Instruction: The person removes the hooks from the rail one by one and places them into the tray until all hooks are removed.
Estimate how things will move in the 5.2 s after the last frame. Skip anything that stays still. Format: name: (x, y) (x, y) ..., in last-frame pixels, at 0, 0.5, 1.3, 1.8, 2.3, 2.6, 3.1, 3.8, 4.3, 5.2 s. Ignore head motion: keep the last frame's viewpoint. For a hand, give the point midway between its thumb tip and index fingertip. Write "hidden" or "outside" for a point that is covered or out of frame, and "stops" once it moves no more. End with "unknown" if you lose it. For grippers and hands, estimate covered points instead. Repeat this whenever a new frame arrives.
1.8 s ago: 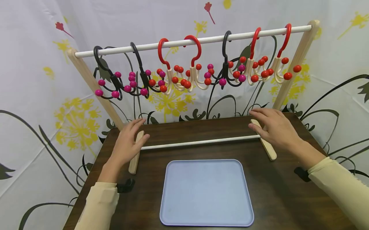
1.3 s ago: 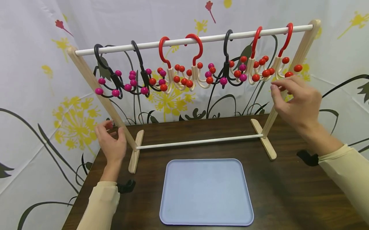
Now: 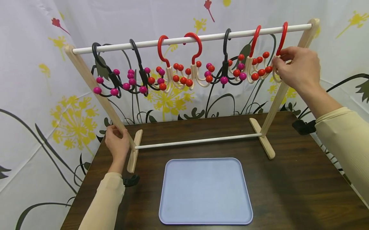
red and cream multi-prong hook: (277, 60) (280, 56) (289, 57) (298, 72) (257, 130) (237, 155) (232, 165) (229, 167) stops
right hand: (268, 57) (271, 53) (281, 56) (289, 72) (249, 127) (229, 153) (223, 164) (222, 166) (223, 166) (251, 84)

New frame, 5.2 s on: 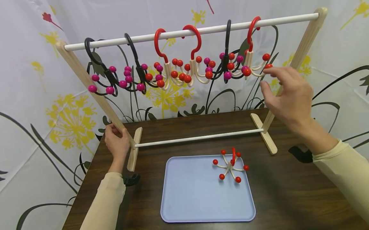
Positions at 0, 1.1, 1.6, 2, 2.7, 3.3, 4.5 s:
red and cream multi-prong hook: (249, 57) (247, 57) (250, 55) (258, 49) (282, 55) (268, 141) (240, 187)
right hand: (254, 79) (237, 58) (240, 56) (249, 50) (271, 58) (258, 143) (233, 188)

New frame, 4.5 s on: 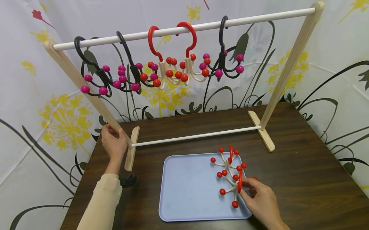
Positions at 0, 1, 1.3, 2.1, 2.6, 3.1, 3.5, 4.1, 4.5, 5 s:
black hook with magenta balls: (222, 60) (222, 60) (222, 60) (222, 60) (222, 60) (225, 58) (227, 58) (238, 47) (249, 61) (239, 148)
right hand: (231, 185) (228, 179) (234, 176) (232, 73) (218, 57) (217, 58) (218, 60) (226, 54) (237, 68) (228, 152)

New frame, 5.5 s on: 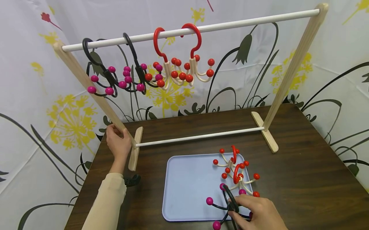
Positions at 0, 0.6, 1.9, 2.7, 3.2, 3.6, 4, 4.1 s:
red and cream multi-prong hook: (193, 63) (193, 63) (193, 63) (193, 63) (193, 64) (197, 63) (205, 61) (209, 59)
right hand: (221, 208) (223, 206) (234, 202) (209, 76) (187, 67) (190, 64) (197, 62) (201, 61)

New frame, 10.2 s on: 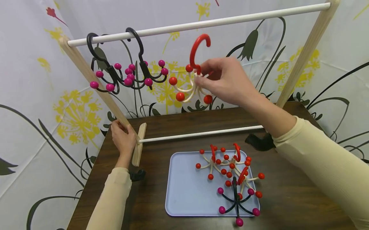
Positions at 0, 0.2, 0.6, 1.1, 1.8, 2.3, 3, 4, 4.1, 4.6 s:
red and cream multi-prong hook: (197, 77) (204, 106) (206, 150) (204, 183) (205, 182) stops
right hand: (188, 80) (195, 106) (198, 149) (196, 185) (199, 182) (201, 180) (204, 174) (169, 83) (163, 73) (140, 68)

